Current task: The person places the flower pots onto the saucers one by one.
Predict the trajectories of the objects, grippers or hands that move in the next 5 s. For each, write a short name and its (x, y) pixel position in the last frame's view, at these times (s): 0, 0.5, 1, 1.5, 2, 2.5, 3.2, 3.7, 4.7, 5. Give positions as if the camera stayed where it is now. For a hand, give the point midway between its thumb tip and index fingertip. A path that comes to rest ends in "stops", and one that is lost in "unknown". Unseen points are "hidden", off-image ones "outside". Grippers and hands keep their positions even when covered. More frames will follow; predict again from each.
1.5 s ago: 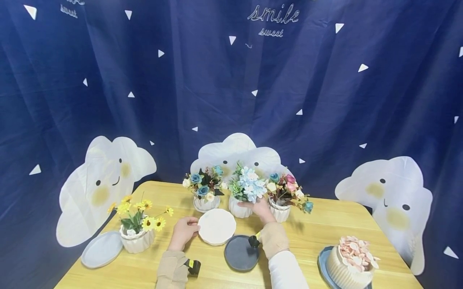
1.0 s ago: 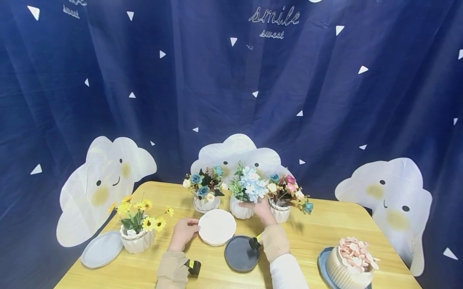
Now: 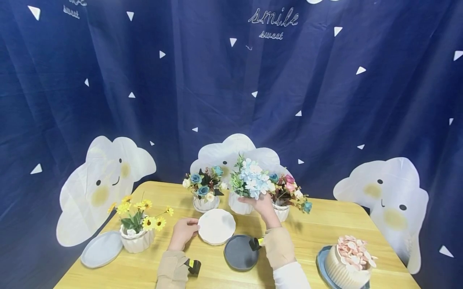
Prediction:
white pot of pale blue hydrangeas: (246, 189) (244, 188) (236, 191) (228, 197) (224, 201) (221, 204) (219, 207) (219, 208) stops
right hand: (244, 189) (241, 190) (232, 194) (225, 200) (222, 204) (220, 205) (218, 208) (218, 210) (215, 214) (215, 214)

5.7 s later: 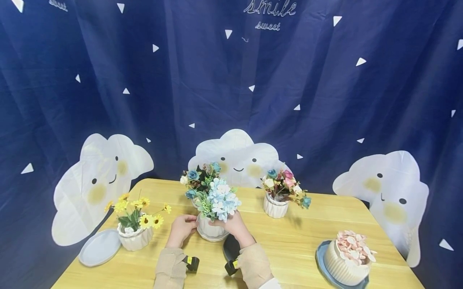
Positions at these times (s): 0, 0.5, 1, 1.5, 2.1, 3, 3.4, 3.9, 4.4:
left hand: (195, 223) (195, 223) (194, 222) (194, 213) (192, 202) (197, 212) (202, 227) (204, 243) (216, 253)
right hand: (212, 210) (214, 211) (220, 212) (229, 215) (242, 207) (267, 198) (278, 198) (279, 200) (277, 204)

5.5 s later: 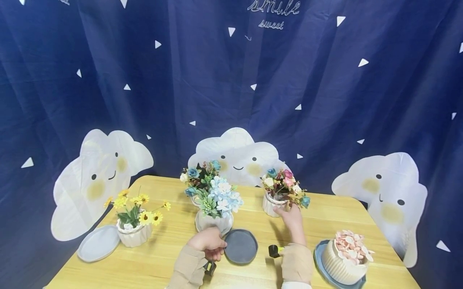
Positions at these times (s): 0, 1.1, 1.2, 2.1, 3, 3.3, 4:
white pot of pink, blue and cream roses: (279, 191) (279, 191) (279, 191) (280, 190) (283, 180) (284, 178) (280, 175)
right hand: (283, 206) (276, 199) (277, 199) (277, 199) (281, 188) (282, 186) (275, 184)

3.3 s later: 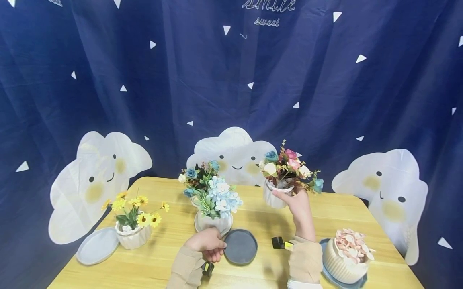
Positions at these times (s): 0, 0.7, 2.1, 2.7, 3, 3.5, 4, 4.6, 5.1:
white pot of pink, blue and cream roses: (282, 177) (278, 174) (254, 203) (251, 214) (248, 219) (244, 223) (242, 226) stops
right hand: (281, 185) (274, 183) (253, 213) (251, 222) (249, 226) (245, 229) (242, 233) stops

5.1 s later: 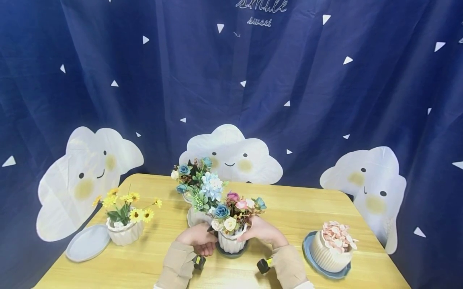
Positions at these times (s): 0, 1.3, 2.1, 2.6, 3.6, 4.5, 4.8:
left hand: (215, 247) (212, 241) (199, 227) (178, 219) (115, 204) (80, 212) (72, 216)
right hand: (234, 229) (246, 230) (265, 227) (272, 224) (253, 216) (174, 245) (164, 253)

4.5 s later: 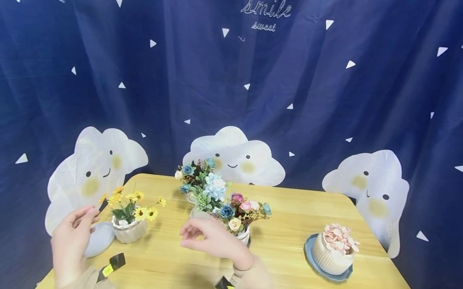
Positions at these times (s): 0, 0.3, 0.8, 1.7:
left hand: (87, 209) (79, 212) (76, 217) (78, 229)
right hand: (178, 242) (167, 251) (159, 250) (147, 235)

